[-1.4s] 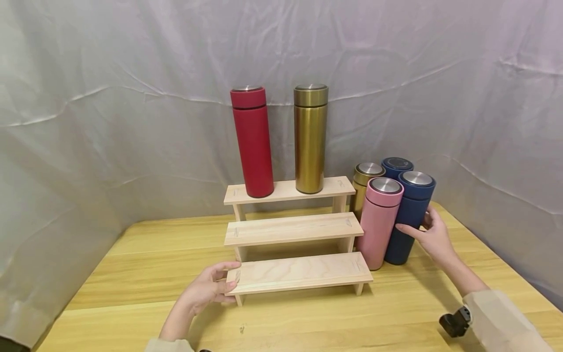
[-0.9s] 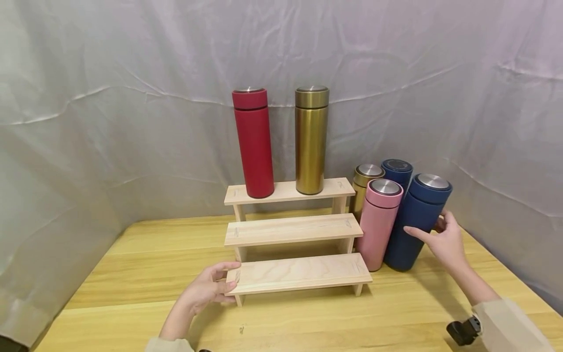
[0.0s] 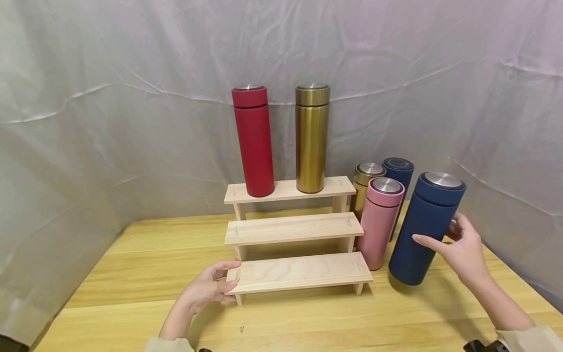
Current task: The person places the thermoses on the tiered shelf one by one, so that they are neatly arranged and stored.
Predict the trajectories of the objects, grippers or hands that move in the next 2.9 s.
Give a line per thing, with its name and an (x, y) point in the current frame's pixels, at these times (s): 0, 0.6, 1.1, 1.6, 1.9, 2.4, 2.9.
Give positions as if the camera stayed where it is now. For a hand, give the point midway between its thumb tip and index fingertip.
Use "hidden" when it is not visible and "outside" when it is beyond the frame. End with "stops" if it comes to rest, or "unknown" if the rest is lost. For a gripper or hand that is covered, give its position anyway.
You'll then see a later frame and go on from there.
blue thermos with silver top: (425, 230) (422, 232) (413, 227) (401, 217) (393, 211) (378, 199) (359, 187)
right hand: (429, 222) (424, 225) (416, 219) (404, 209) (397, 202) (380, 190) (363, 179)

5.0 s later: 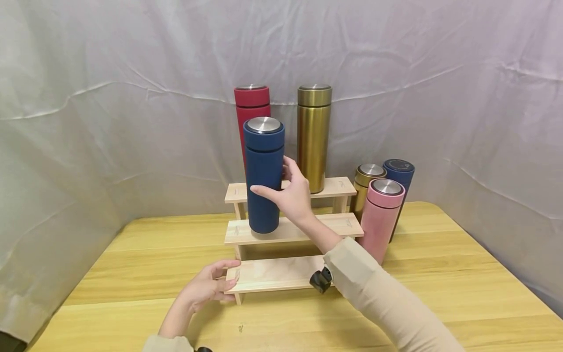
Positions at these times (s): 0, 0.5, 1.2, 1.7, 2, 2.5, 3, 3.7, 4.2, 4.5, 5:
right hand: (266, 171) (262, 177) (260, 176) (261, 177) (268, 179) (288, 184) (309, 197) (337, 214) (352, 222) (364, 227) (382, 230)

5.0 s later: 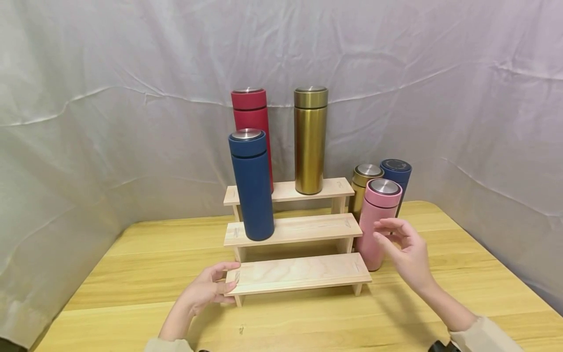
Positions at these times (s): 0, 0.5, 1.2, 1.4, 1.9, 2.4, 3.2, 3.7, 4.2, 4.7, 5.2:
pink thermos: (376, 225) (376, 225) (376, 225) (376, 224) (376, 224) (376, 224) (381, 224) (387, 214) (389, 203) (392, 191) (381, 183)
right hand: (379, 229) (392, 224) (390, 214) (389, 215) (383, 217) (379, 219) (384, 217) (390, 208) (392, 197) (395, 184) (382, 176)

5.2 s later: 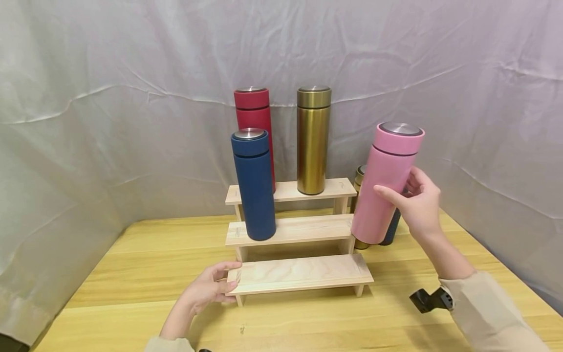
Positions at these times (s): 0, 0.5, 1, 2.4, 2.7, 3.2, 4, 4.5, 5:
pink thermos: (385, 184) (363, 180) (340, 181) (321, 181) stops
right hand: (386, 177) (364, 173) (342, 174) (325, 171) (326, 171) (333, 175) (352, 188) (368, 194) (382, 196)

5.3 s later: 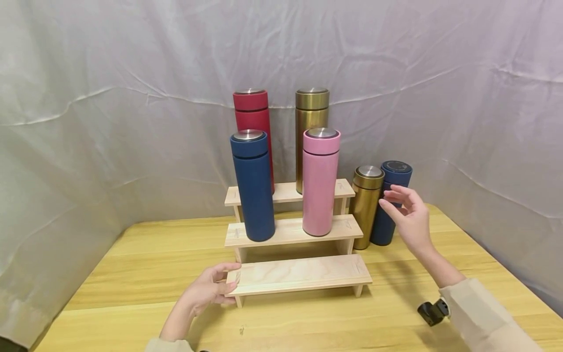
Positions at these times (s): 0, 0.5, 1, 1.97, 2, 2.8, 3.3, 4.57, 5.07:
navy thermos with black top: (388, 204) (388, 204) (388, 204) (391, 203) (391, 203) (393, 204) (397, 206) (402, 211) (400, 214)
right hand: (388, 195) (402, 191) (407, 187) (400, 182) (400, 182) (398, 185) (400, 187) (409, 189) (410, 192)

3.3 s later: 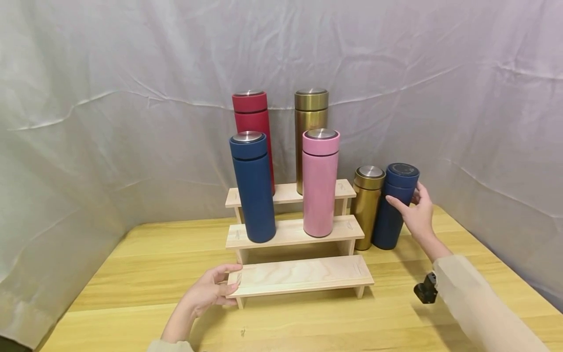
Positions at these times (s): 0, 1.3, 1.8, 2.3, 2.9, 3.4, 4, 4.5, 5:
navy thermos with black top: (394, 206) (400, 210) (399, 213) (390, 218) (369, 223) (340, 227) (305, 229) (279, 232) (266, 235)
right hand: (402, 187) (411, 189) (411, 192) (400, 196) (379, 200) (350, 206) (312, 209) (285, 211) (269, 216)

